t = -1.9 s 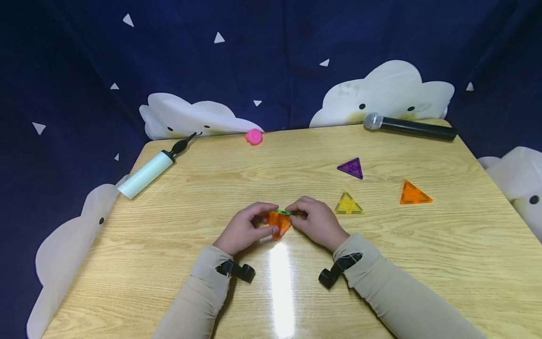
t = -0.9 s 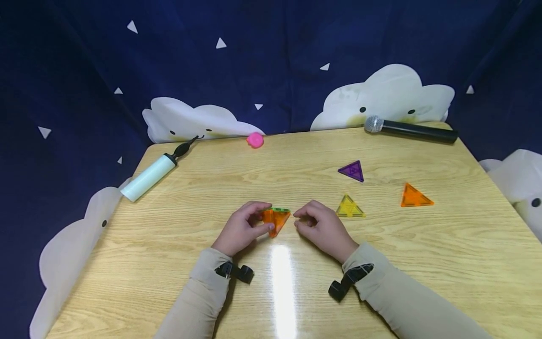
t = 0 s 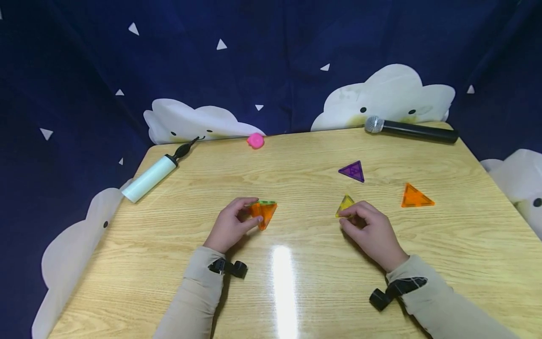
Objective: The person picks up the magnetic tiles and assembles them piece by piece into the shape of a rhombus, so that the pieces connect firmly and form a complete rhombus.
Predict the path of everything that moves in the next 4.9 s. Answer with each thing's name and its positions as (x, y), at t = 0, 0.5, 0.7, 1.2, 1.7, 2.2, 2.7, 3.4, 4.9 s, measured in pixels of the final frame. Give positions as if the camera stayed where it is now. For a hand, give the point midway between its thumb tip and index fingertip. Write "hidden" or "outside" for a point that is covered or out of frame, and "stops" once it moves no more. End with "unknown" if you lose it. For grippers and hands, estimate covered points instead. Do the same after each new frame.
orange and green magnetic tile assembly: (264, 213) (252, 206) (247, 205) (242, 201) (238, 199) stops
left hand: (262, 210) (252, 204) (247, 202) (239, 198) (236, 196) (235, 197) (235, 197) (236, 199) (278, 201)
right hand: (343, 218) (378, 209) (388, 204) (411, 193) (418, 194) (418, 195) stops

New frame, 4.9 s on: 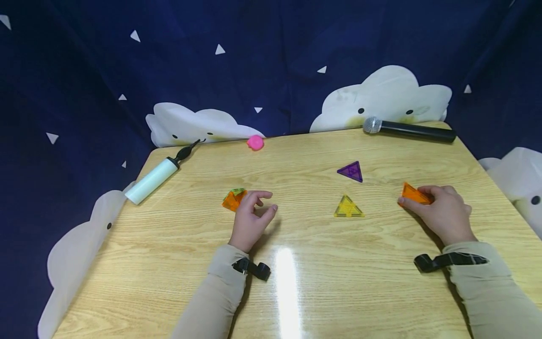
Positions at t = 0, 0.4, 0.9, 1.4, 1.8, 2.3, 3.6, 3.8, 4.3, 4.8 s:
left hand: (276, 202) (289, 205) (303, 207) (319, 207) (330, 206) (343, 207) (349, 206) stops

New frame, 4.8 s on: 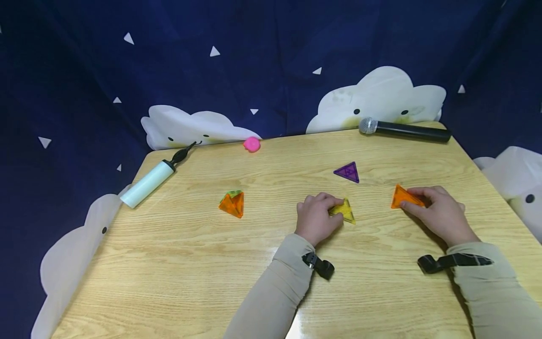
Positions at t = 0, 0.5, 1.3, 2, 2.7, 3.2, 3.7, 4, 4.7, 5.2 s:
orange triangular magnetic tile: (404, 199) (403, 201) (400, 203) (396, 205) (391, 208) stops
yellow triangular magnetic tile: (344, 211) (344, 211) (345, 213) (345, 213) (347, 216) (347, 216) (346, 217) (348, 217) (350, 220) (351, 220)
left hand: (344, 207) (345, 207) (348, 211) (348, 211) (349, 213) (350, 214) (350, 214) (351, 216) stops
right hand: (406, 197) (404, 199) (401, 202) (396, 204) (392, 206) stops

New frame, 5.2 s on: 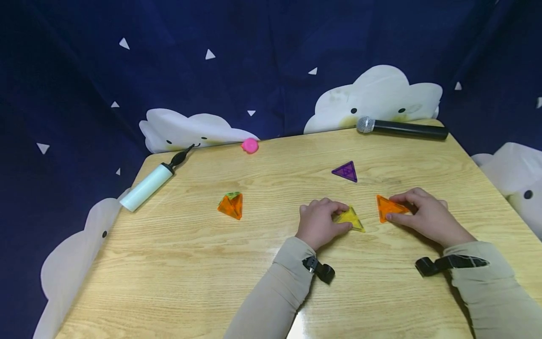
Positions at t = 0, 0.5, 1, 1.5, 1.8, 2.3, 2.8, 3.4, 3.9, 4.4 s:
orange triangular magnetic tile: (388, 208) (387, 208) (386, 209) (385, 209) (384, 213) (384, 212) (382, 214) (380, 213) stops
right hand: (389, 207) (388, 207) (388, 207) (387, 209) (384, 214) (382, 215) (380, 217) (380, 210) stops

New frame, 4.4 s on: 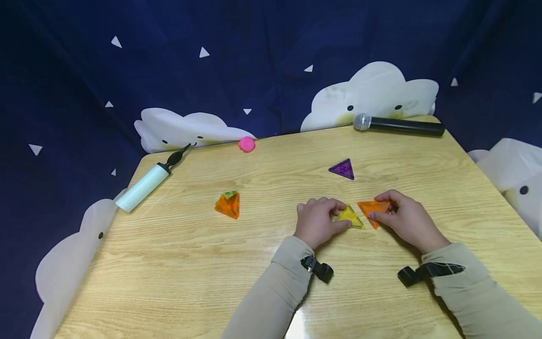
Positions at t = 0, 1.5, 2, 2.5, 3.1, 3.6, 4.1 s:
yellow triangular magnetic tile: (349, 218) (350, 218) (351, 218) (353, 218) (354, 219) (356, 219) (360, 218)

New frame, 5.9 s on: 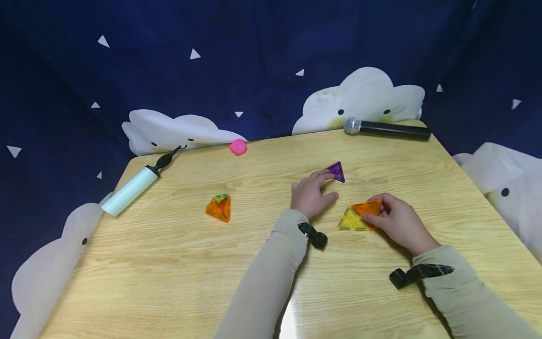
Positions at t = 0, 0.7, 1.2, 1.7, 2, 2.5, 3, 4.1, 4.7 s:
purple triangular magnetic tile: (336, 171) (336, 172) (335, 184) (333, 186) (332, 185) (330, 186) (329, 186) (330, 197) (325, 202)
left hand: (337, 183) (336, 178) (336, 188) (334, 182) (336, 183) (335, 186) (333, 182) (331, 191) (324, 197)

